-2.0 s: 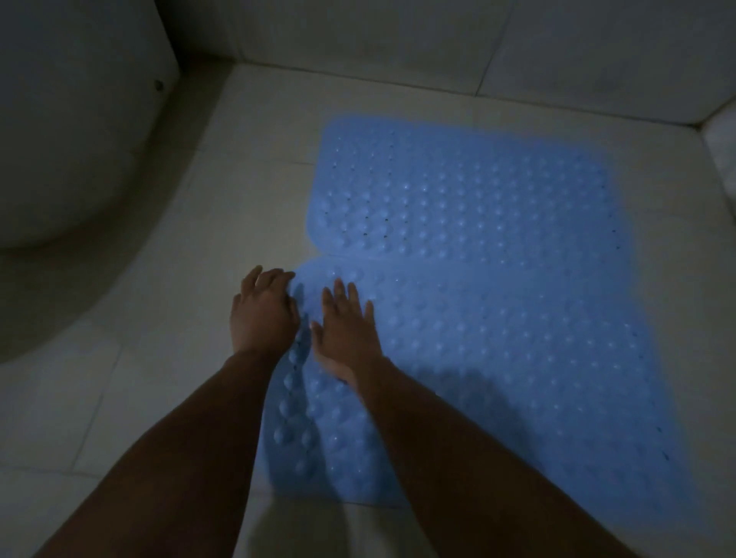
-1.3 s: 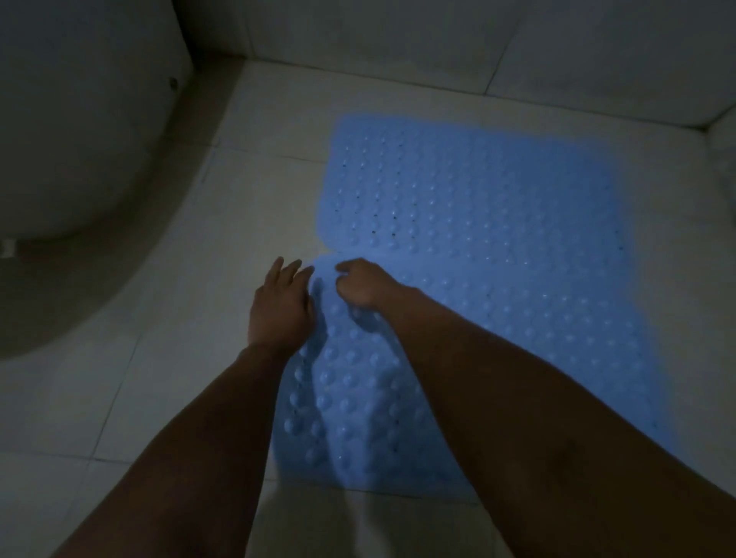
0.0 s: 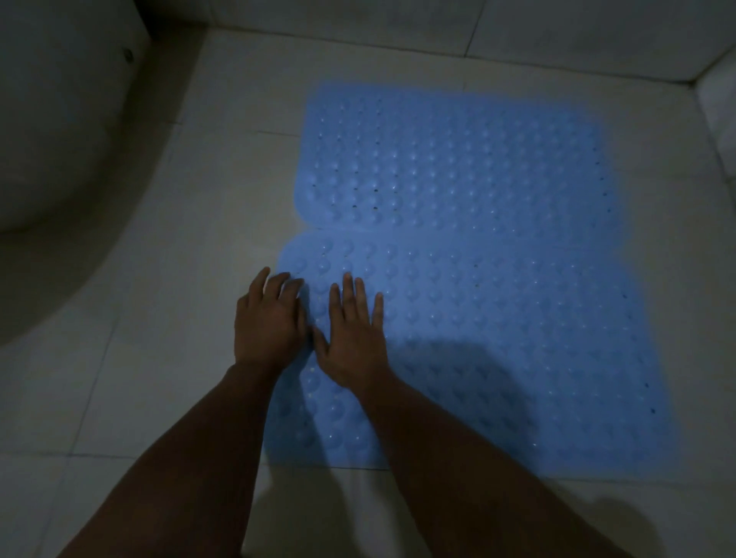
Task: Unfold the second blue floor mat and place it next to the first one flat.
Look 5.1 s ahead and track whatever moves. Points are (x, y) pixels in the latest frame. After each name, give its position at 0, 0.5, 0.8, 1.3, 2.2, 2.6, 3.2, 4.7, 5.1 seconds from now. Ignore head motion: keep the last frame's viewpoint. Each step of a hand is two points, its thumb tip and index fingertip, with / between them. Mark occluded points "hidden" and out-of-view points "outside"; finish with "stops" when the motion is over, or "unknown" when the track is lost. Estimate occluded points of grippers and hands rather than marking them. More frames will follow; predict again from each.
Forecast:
left hand: (296, 305)/(294, 287) (272, 293)/(265, 273) (341, 300)/(340, 278) (438, 339)/(415, 294) (413, 298)/(404, 280) (389, 281)/(379, 264) (507, 331)/(503, 305) (487, 297)/(485, 277) (579, 341)/(576, 305)
right hand: (319, 326)/(340, 290) (298, 337)/(333, 286) (378, 259)/(376, 247) (455, 269)/(448, 253) (429, 327)/(437, 294) (410, 329)/(435, 292) (539, 249)/(527, 250) (502, 322)/(515, 290) (622, 268)/(602, 261)

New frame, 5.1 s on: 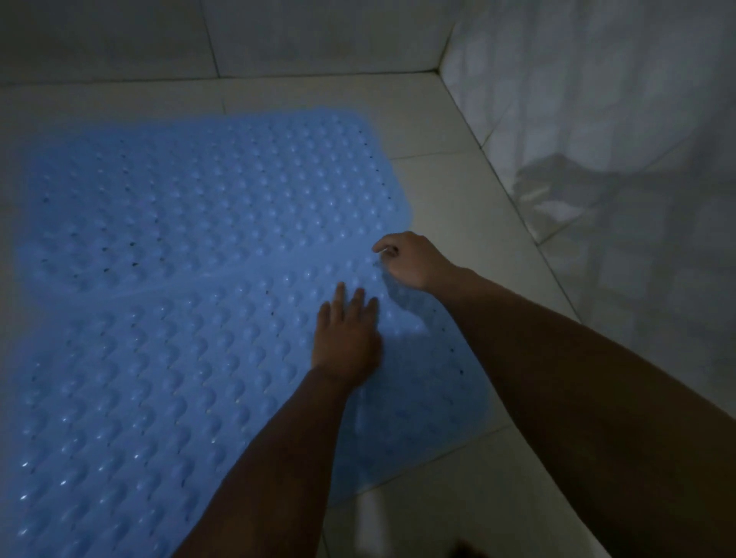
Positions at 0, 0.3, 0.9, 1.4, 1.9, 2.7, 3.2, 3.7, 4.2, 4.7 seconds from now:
left hand: (378, 335)/(371, 299) (415, 353)/(383, 301) (388, 296)/(379, 285) (367, 315)/(362, 293) (359, 317)/(354, 293) (396, 365)/(391, 329) (437, 394)/(404, 335) (297, 362)/(296, 348) (267, 365)/(264, 340) (343, 396)/(319, 349)
right hand: (388, 255)/(376, 252) (393, 264)/(387, 261) (419, 279)/(416, 272) (387, 322)/(406, 283) (405, 311)/(414, 290) (412, 283)/(416, 291) (404, 291)/(403, 293) (338, 342)/(342, 320) (297, 385)/(320, 334) (307, 290)/(307, 289)

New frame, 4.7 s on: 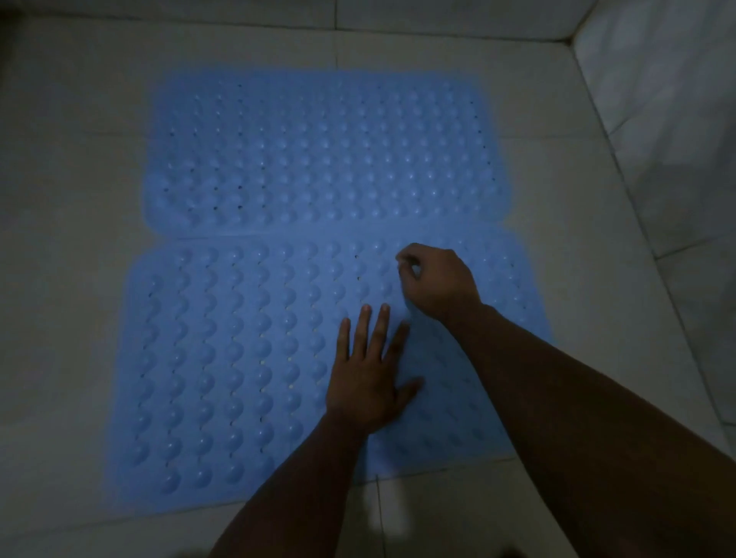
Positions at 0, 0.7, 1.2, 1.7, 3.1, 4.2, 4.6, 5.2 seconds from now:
left hand: (418, 374)/(400, 322) (371, 343)/(364, 326) (275, 355)/(272, 327) (296, 356)/(299, 323) (188, 355)/(188, 329) (268, 374)/(244, 325) (201, 357)/(215, 341) (97, 373)/(105, 347)
right hand: (403, 261)/(401, 259) (390, 262)/(387, 259) (297, 375)/(331, 326) (308, 306)/(325, 303) (211, 390)/(248, 334) (254, 294)/(252, 267) (219, 292)/(232, 283) (132, 404)/(171, 341)

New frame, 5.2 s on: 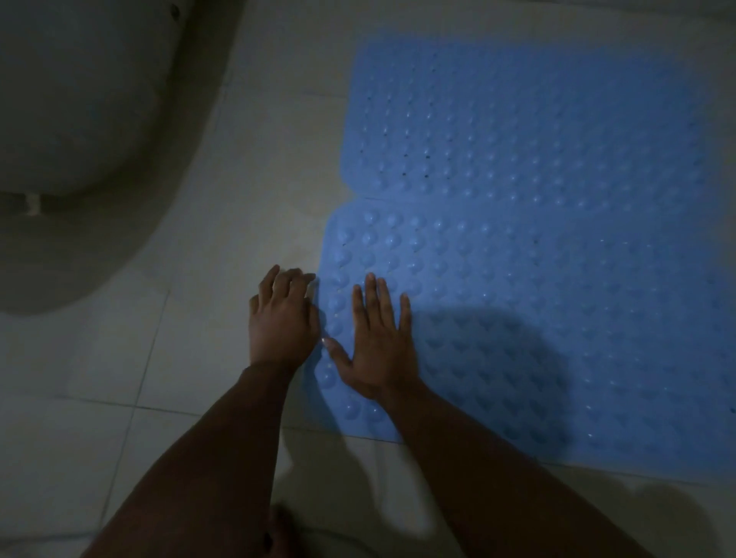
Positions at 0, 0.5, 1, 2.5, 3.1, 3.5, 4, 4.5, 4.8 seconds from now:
left hand: (308, 302)/(308, 281) (362, 318)/(351, 285) (394, 344)/(363, 288) (379, 332)/(380, 301) (377, 328)/(376, 298) (493, 385)/(481, 339) (511, 386)/(485, 336) (489, 354)/(482, 326) (474, 341)/(469, 311)
right hand: (332, 336)/(362, 288) (359, 243)/(371, 221) (390, 258)/(390, 260) (392, 375)/(416, 326) (407, 351)/(414, 315) (496, 298)/(487, 287) (528, 346)/(521, 342) (493, 383)/(517, 342) (484, 391)/(511, 341)

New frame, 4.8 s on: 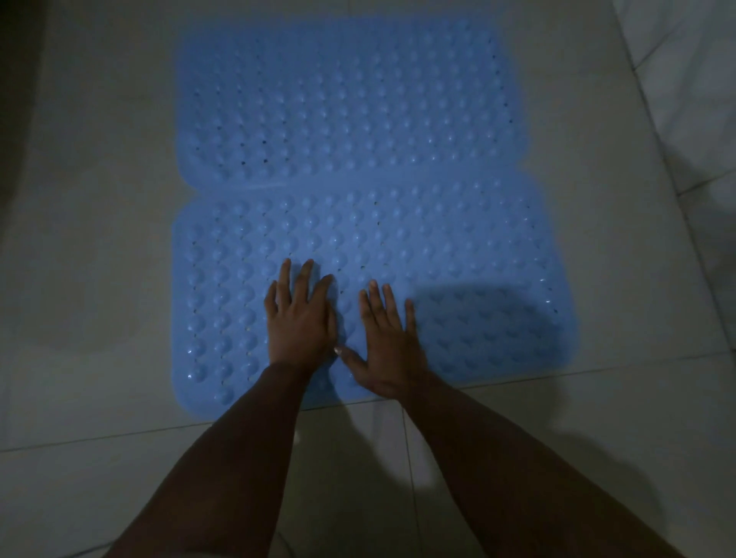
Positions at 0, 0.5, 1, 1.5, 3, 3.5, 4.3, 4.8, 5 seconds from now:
left hand: (327, 304)/(322, 279) (439, 331)/(431, 291) (467, 351)/(435, 294) (426, 319)/(421, 293) (507, 306)/(501, 295) (490, 301)/(488, 280) (376, 265)/(373, 239) (129, 193)/(139, 140) unknown
right hand: (342, 347)/(366, 297) (433, 263)/(426, 255) (458, 262)/(453, 258) (438, 331)/(450, 291) (549, 263)/(536, 265) (501, 315)/(532, 278) (411, 260)/(415, 244) (345, 247)/(366, 226) unknown

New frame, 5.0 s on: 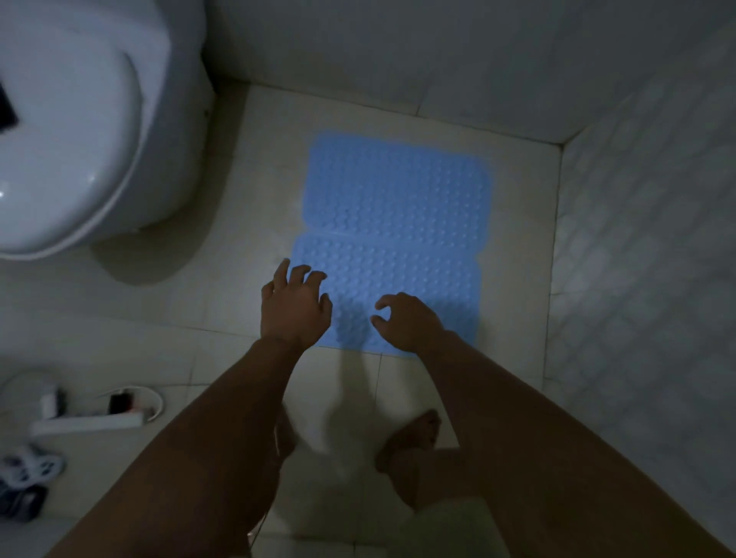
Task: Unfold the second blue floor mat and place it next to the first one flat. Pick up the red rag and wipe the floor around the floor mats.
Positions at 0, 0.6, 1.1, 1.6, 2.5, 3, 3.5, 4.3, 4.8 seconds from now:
left hand: (324, 296)/(321, 275) (89, 291)/(96, 251) outside unknown
right hand: (372, 318)/(378, 308) (164, 310)/(196, 275) outside unknown

